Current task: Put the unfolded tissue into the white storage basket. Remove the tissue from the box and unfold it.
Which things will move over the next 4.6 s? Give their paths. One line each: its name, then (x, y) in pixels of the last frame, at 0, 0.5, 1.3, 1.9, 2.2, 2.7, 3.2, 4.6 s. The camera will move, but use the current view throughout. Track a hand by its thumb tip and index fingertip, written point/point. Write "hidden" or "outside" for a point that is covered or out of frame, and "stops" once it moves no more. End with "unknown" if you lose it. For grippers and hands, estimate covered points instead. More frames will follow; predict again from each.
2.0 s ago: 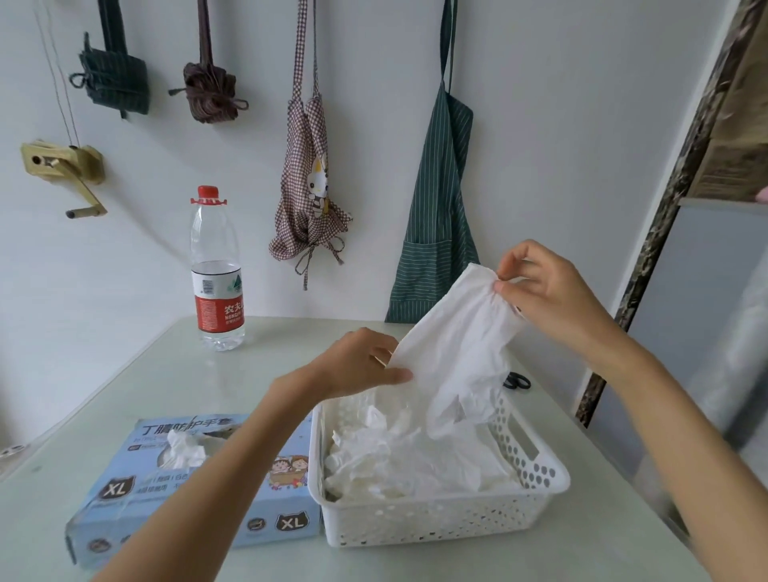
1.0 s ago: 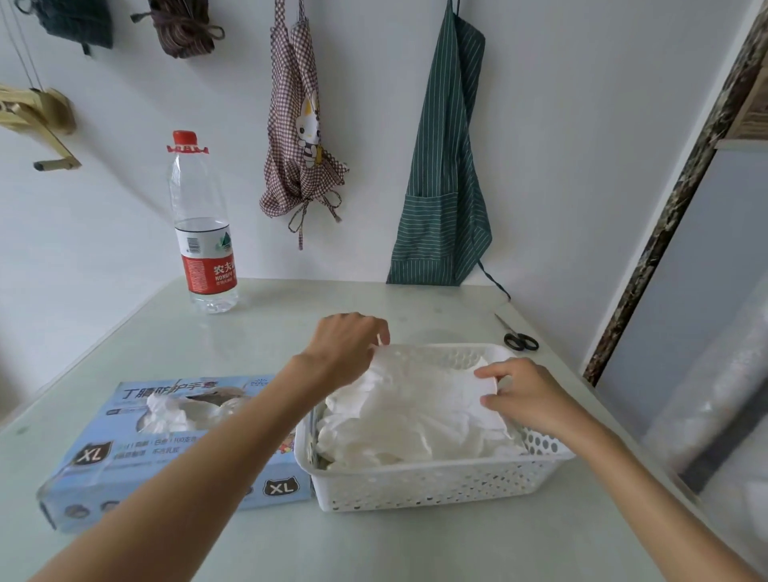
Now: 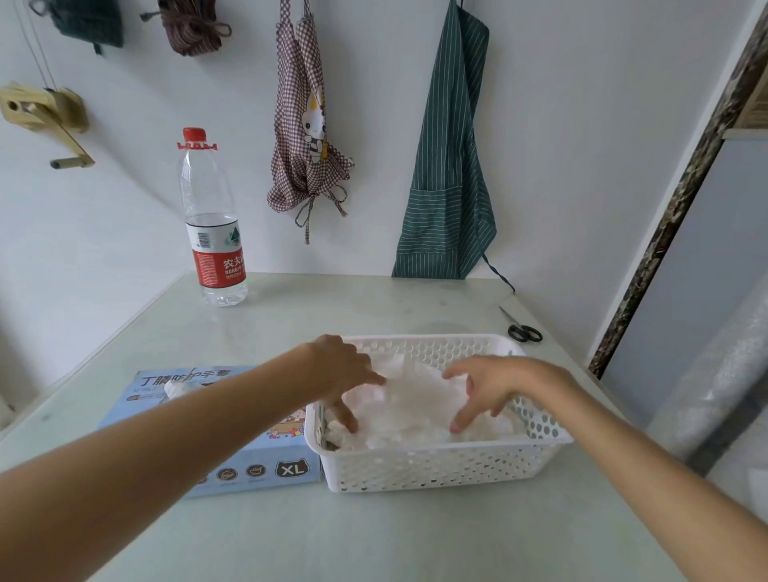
white disposable glove: (180, 389) (180, 389) (180, 389) (126, 399) (148, 380) (135, 377) (150, 383) (169, 382)
left hand: (364, 429)/(392, 373) (362, 437)/(381, 369) (239, 355)/(276, 320) (173, 433)/(181, 369) (175, 427)/(178, 368) (187, 385)/(196, 356) (209, 363)/(190, 351) (168, 396)/(160, 393)
right hand: (450, 427)/(441, 377) (462, 440)/(454, 376) (364, 377)/(345, 376) (167, 392)/(188, 410) (214, 360)/(209, 365) (200, 350)/(194, 341) (211, 371)/(228, 374) (244, 371)/(262, 345)

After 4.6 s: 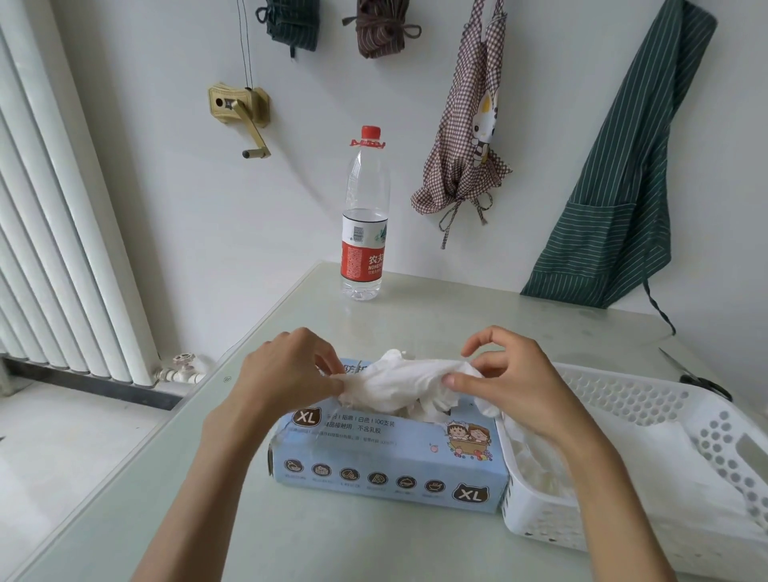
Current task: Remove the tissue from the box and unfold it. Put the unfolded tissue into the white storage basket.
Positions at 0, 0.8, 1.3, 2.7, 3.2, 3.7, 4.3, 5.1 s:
white disposable glove: (402, 382) (400, 374) (408, 378) (470, 360) (573, 360) (594, 372) (698, 341) (743, 357)
left hand: (350, 386)/(344, 382) (403, 379)/(403, 367) (398, 378)/(387, 375) (407, 378)/(404, 380) (393, 397)/(408, 386) (617, 333)/(596, 331) (603, 314)/(591, 310) (627, 311)/(617, 319)
right hand: (437, 379)/(454, 354) (392, 381)/(406, 355) (433, 370)/(435, 370) (515, 326)/(502, 306) (593, 308)/(577, 293) (664, 308)/(618, 300) outside/(733, 275) outside

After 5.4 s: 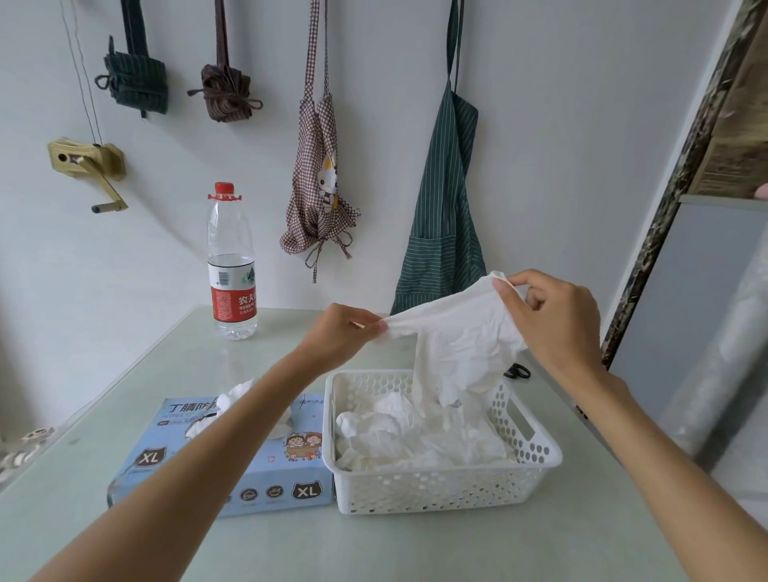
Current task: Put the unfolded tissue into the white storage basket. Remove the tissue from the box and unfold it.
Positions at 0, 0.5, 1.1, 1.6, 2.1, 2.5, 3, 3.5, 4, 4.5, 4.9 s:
white disposable glove: (462, 342) (416, 377) (430, 420) (419, 429) (430, 428) (430, 429) (427, 431) stops
white disposable glove: (234, 402) (234, 402) (234, 402) (234, 402) (234, 402) (234, 402) (234, 402) (234, 402) (234, 402) (234, 402) (217, 429)
left hand: (384, 322)/(387, 325) (369, 317)/(368, 317) (387, 409)/(365, 397) (364, 405)/(366, 387) (386, 451)/(378, 442) (369, 448)/(364, 434) (390, 466)/(392, 400) (370, 435)/(394, 413) (360, 440)/(391, 458) (247, 416)/(236, 391) (223, 430)/(231, 425)
right hand: (500, 275)/(504, 291) (468, 327)/(467, 337) (481, 386)/(488, 386) (475, 402)/(479, 397) (491, 400)/(482, 389) (472, 405)/(477, 393) (459, 469)/(438, 414) (446, 424)/(429, 390) (415, 402)/(388, 402) (276, 399)/(266, 386) (259, 437)/(261, 432)

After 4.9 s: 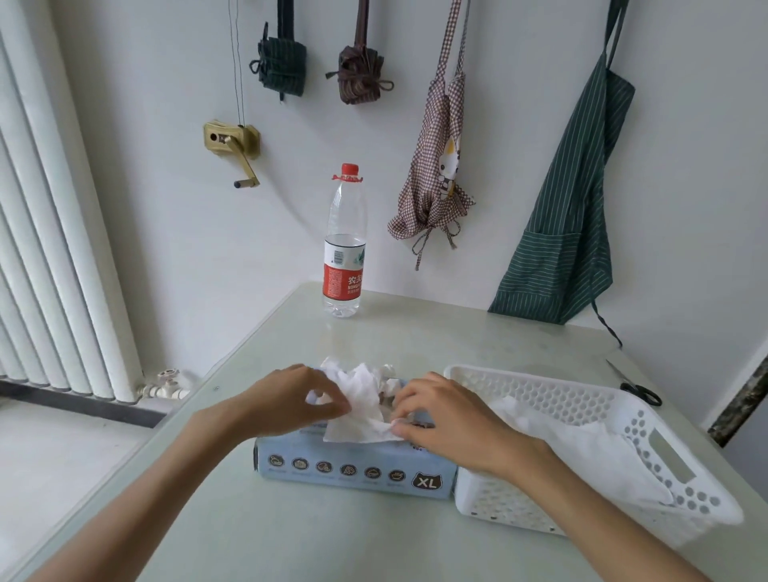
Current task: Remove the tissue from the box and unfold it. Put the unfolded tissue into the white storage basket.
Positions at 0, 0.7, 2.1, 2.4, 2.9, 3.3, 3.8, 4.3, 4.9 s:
white disposable glove: (358, 406) (366, 383) (513, 386) (576, 366) (654, 357) (678, 382) (585, 428) (533, 440) (533, 440)
left hand: (354, 406)/(357, 402) (357, 332)/(356, 342) (437, 331)/(430, 347) (489, 295)/(492, 316) (526, 315)/(533, 321) (486, 293)/(499, 293) (496, 353)/(500, 353) (531, 439)/(529, 395) (522, 453)/(513, 390)
right hand: (389, 420)/(387, 414) (394, 364)/(394, 348) (547, 339)/(553, 338) (609, 379)/(604, 371) (676, 306)/(669, 317) (687, 306)/(672, 323) (618, 413)/(618, 415) (606, 414)/(600, 383) (595, 463)/(579, 428)

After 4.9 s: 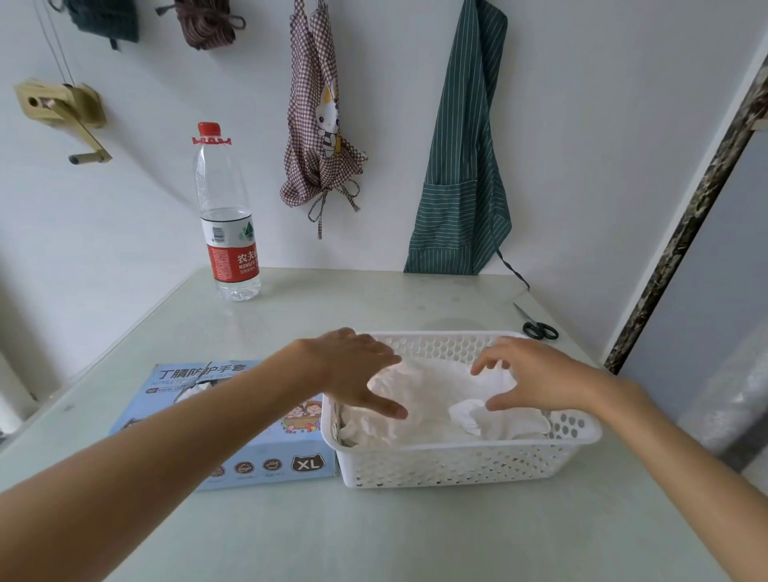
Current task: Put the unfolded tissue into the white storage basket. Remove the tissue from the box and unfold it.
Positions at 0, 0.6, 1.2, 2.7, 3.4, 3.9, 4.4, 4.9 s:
white disposable glove: (198, 390) (198, 390) (198, 390) (86, 383) (0, 381) (39, 366) (57, 376) (12, 399)
left hand: (404, 413)/(403, 349) (351, 365)/(365, 329) (225, 384)/(239, 369) (163, 382)/(158, 382) (201, 356)/(188, 361) (198, 324)/(205, 328) (203, 344)/(219, 331) (186, 400)/(189, 406)
right hand: (478, 408)/(466, 376) (406, 413)/(406, 409) (317, 363)/(314, 358) (250, 438)/(279, 375) (252, 443)/(282, 389) (214, 402)/(242, 326) (233, 350)/(233, 355) (252, 393)/(243, 367)

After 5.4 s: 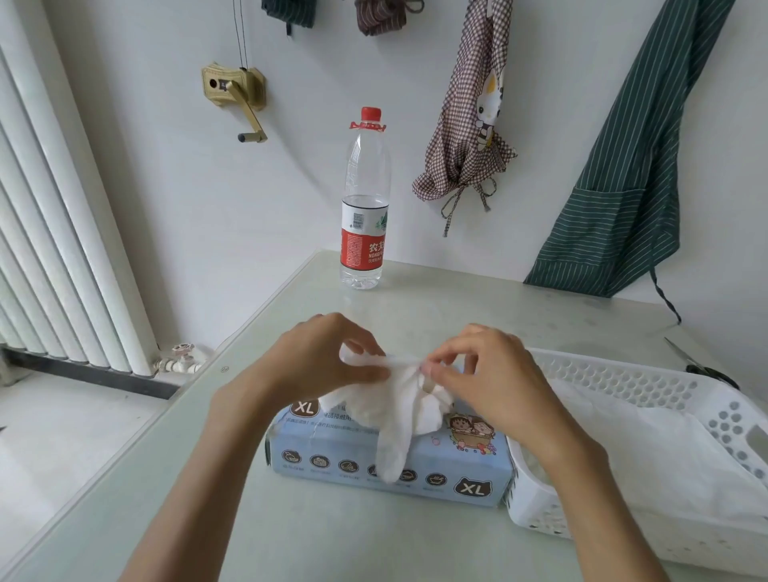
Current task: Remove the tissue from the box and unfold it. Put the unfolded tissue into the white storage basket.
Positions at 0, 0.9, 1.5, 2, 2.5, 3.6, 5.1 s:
white disposable glove: (394, 402) (393, 389) (409, 374) (380, 342) (347, 303) (527, 344) (709, 361)
left hand: (392, 372)/(389, 355) (353, 396)/(361, 379) (415, 392)/(412, 330) (385, 288)/(387, 304) (338, 241)/(350, 264) (522, 270)/(511, 290) (625, 307)/(597, 319)
right hand: (417, 363)/(419, 365) (440, 383)/(445, 375) (421, 356)/(429, 351) (424, 406)/(416, 429) (442, 339)/(438, 323) (551, 275)/(549, 273) outside

